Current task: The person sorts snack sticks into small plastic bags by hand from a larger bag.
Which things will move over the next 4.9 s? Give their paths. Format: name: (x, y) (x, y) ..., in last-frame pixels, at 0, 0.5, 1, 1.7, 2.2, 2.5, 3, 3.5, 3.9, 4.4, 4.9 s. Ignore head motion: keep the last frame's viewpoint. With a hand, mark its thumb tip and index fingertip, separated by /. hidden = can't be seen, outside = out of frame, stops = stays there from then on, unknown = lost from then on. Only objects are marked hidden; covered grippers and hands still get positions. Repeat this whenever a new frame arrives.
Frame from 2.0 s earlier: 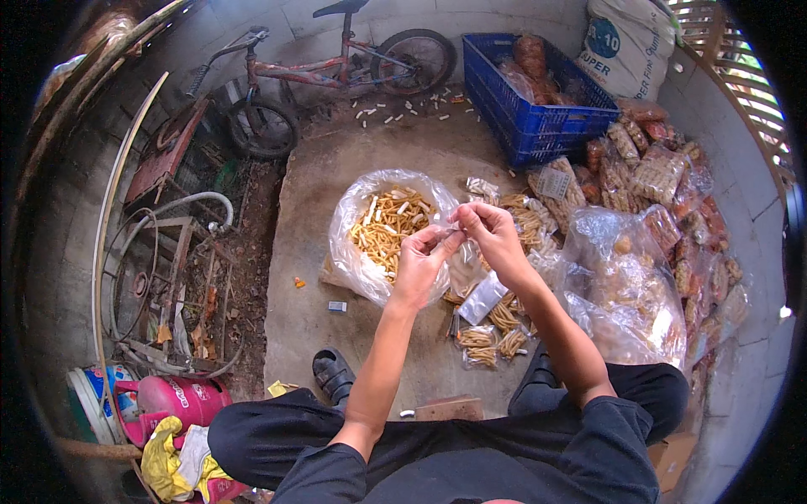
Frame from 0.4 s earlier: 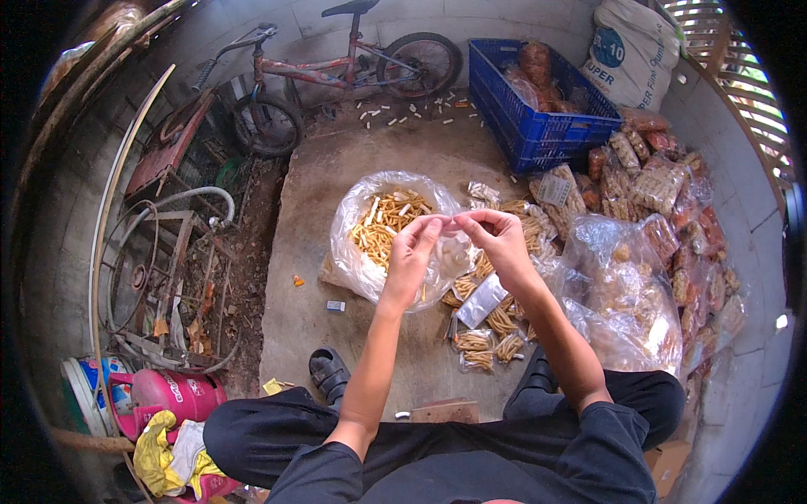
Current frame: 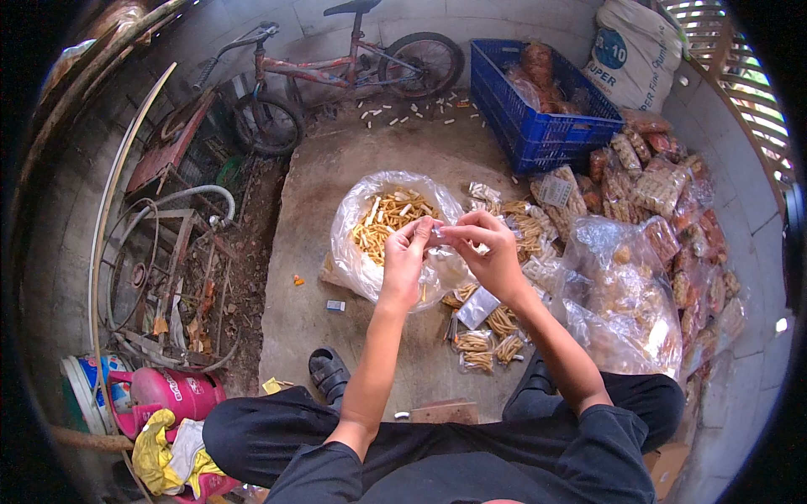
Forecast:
small clear bag of white snack sticks: (441, 252) (431, 252) (442, 255) (455, 251) (448, 261) (455, 263) (452, 258) (450, 253) (457, 245) (450, 245) (445, 262)
left hand: (428, 223)/(444, 227) (433, 228)/(433, 224) (442, 231)/(440, 230) (453, 238)/(454, 230) (452, 238)/(454, 235) (448, 236)/(453, 228) (437, 234)/(442, 226) (449, 235)/(447, 226) (457, 233)/(458, 228) (458, 239)/(459, 245) (449, 253)/(445, 261)
right hand: (455, 246)/(445, 235) (446, 252)/(445, 238) (445, 244)/(449, 241) (463, 220)/(467, 228) (456, 230)/(454, 228) (461, 233)/(455, 229) (464, 239)/(454, 233) (462, 228)/(458, 228) (467, 232)/(467, 229) (468, 233)/(468, 227) (474, 253)/(475, 240)

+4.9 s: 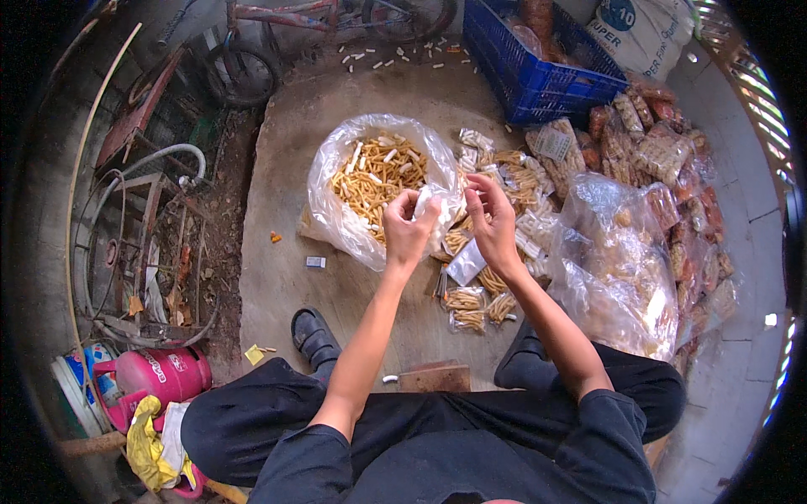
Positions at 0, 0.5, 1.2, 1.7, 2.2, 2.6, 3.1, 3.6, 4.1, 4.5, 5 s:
small clear bag of white snack sticks: (434, 212) (421, 218) (421, 217) (416, 213) (429, 202) (425, 200) (428, 204) (430, 216) (428, 210) (424, 197) (443, 203)
orange and black stapler: (440, 285) (440, 285) (439, 286) (443, 258) (506, 190) (484, 197) (491, 207) (489, 219) (482, 211) (463, 233) (432, 294)
left hand: (439, 202)/(434, 210) (429, 216)/(419, 213) (431, 216)/(419, 213) (426, 208)/(415, 204) (433, 193)/(426, 189) (432, 199)/(421, 191) (442, 210)/(430, 196) (445, 220)/(436, 205) (436, 220)/(435, 200) (415, 187)/(413, 183) (432, 204)/(428, 193)
right hand: (465, 203)/(466, 189) (452, 292)/(439, 281) (444, 296)/(435, 284) (434, 270)/(433, 247) (475, 205)/(489, 175) (466, 206)/(461, 183) (468, 220)/(463, 191) (464, 235)/(461, 205) (453, 226)/(454, 203) (458, 251)/(457, 232) (470, 196)/(461, 191)

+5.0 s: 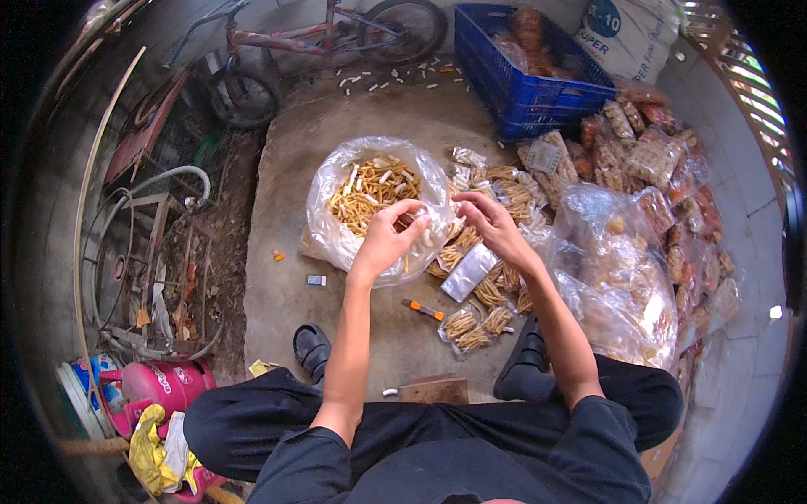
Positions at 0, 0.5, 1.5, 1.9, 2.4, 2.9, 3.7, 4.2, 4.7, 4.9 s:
small clear bag of white snack sticks: (438, 220) (509, 201) hidden hidden hidden hidden hidden hidden hidden hidden
small clear plastic bag: hidden hidden hidden hidden (467, 262) (449, 197) (456, 191) (428, 215) (433, 220) (427, 213)
left hand: (426, 223)/(423, 212) (414, 210)/(407, 188) (440, 274)/(428, 246) (469, 284)/(471, 262) (458, 302)/(459, 284) (469, 233)/(463, 197) (435, 204)/(436, 230) (431, 213)/(437, 213) (430, 211)/(433, 224) (428, 204)/(432, 219)
right hand: (463, 213)/(455, 208) (530, 187)/(535, 176) (478, 280)/(482, 247) (477, 282)/(482, 263) (472, 269)/(475, 265) (480, 188)/(482, 189) (502, 168)/(495, 184) (486, 253)/(488, 250) (472, 208)/(473, 200) (443, 224)/(438, 213)

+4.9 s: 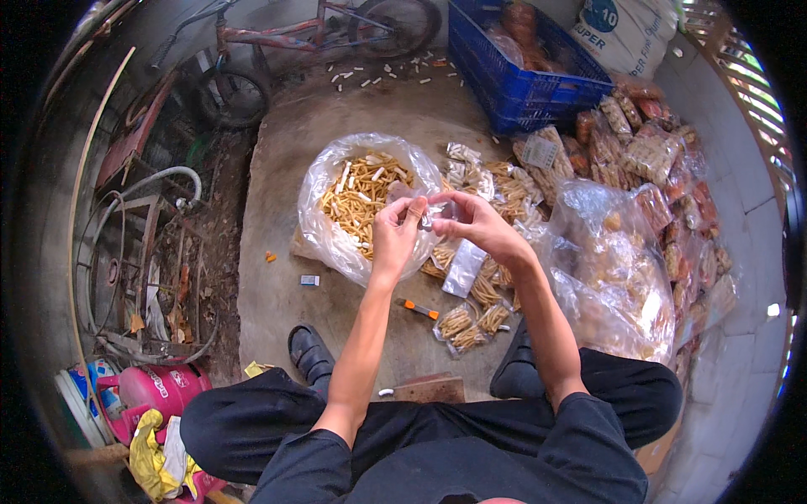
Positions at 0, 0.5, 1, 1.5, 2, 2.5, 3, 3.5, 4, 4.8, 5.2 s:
small clear plastic bag: (422, 210) (432, 208) (438, 200) (443, 206) (437, 208) (437, 208) (438, 208) (439, 208) (440, 208) (433, 216) (431, 215)
left hand: (422, 202)/(427, 217) (404, 209)/(407, 199) (395, 196)/(399, 223) (439, 230)/(391, 166) (435, 229)/(431, 186) (430, 229)/(428, 187) (433, 230)/(430, 185) (438, 234)/(432, 184) (444, 228)/(439, 183) (433, 238)/(434, 189) (430, 239)/(431, 190)
right hand: (439, 222)/(433, 210) (457, 202)/(456, 199) (473, 185)/(471, 207) (468, 188)/(478, 209) (447, 216)/(465, 212) (459, 208)/(457, 199) (458, 218)/(455, 181) (459, 215)/(465, 193) (468, 207)/(460, 205) (446, 236)/(435, 227) (446, 228)/(433, 220)

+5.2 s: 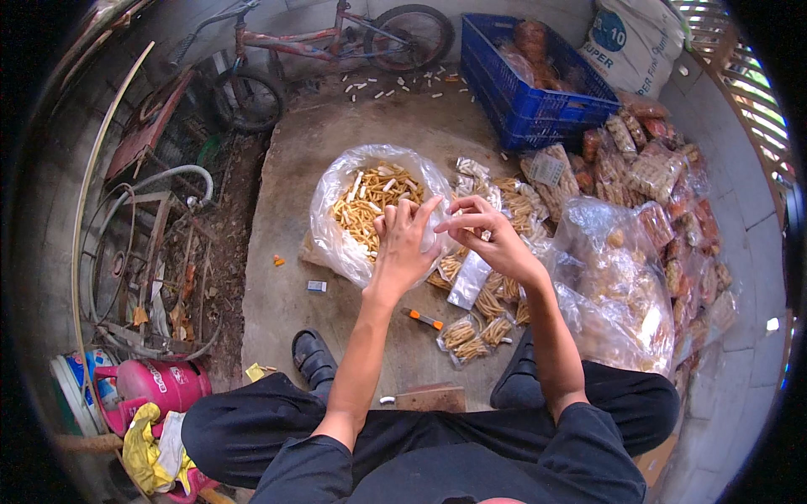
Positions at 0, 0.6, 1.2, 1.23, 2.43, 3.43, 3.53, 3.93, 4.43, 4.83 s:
small clear plastic bag: (439, 227) (437, 226) (440, 229) (439, 229) (438, 237) (387, 223) (383, 227) (377, 249) (367, 256) (366, 253)
left hand: (436, 250)/(440, 202) (431, 245)/(435, 200) (415, 241)/(410, 234) (413, 241)/(409, 234) (422, 280)/(422, 234) (389, 243)/(381, 228) (383, 250)/(374, 236) (377, 266)/(368, 253) (371, 275)/(362, 262) (369, 273)/(361, 260)
right hand: (453, 239)/(441, 232) (450, 236)/(446, 223) (468, 251)/(464, 214) (469, 253)/(463, 215) (488, 264)/(468, 229) (446, 256)/(443, 237) (434, 266)/(434, 249) (409, 263)/(411, 243) (375, 247)/(383, 221) (382, 254)/(382, 243)

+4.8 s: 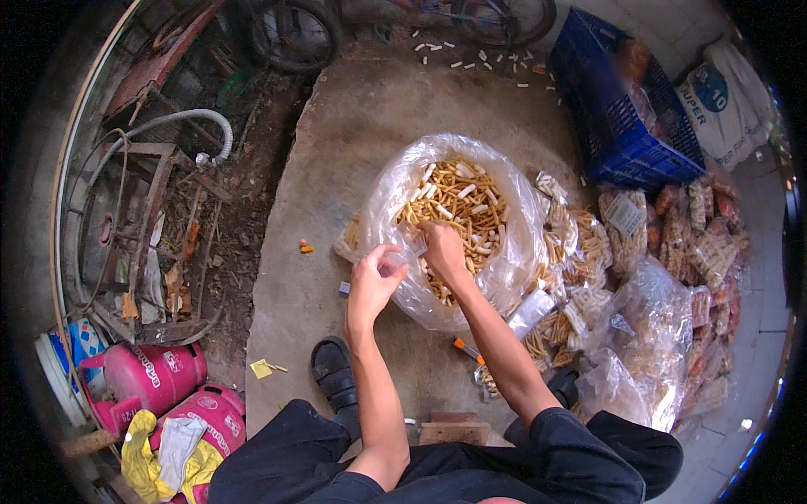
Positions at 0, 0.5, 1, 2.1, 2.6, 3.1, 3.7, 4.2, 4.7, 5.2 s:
small clear plastic bag: (406, 247) (408, 245) (412, 233) (424, 241) (433, 244) (456, 238) (418, 236) (418, 239) (442, 231) (492, 258)
golden snack stick: (420, 231) (454, 235) (464, 216) (447, 228) (442, 235) (466, 231) hidden hidden hidden hidden
golden snack stick: hidden hidden hidden hidden hidden hidden hidden (449, 243) (485, 228) (545, 265)
left hand: (406, 271)/(398, 254) (408, 265)/(398, 246) (414, 256)/(405, 235) (420, 259)/(411, 236) (441, 261)/(432, 237) (471, 258)/(464, 234) (429, 248)/(422, 234) (431, 253)/(425, 240) (455, 249)/(447, 231) (499, 278)/(498, 251)
right hand: (419, 245)/(421, 232) (461, 246)/(464, 233) (471, 228)/(475, 215) (463, 244)/(457, 231) (458, 247)/(451, 224) (482, 235)/(478, 214) (445, 257)/(447, 239) (449, 253)/(450, 255) (494, 242)/(494, 233) (556, 279)/(556, 264)

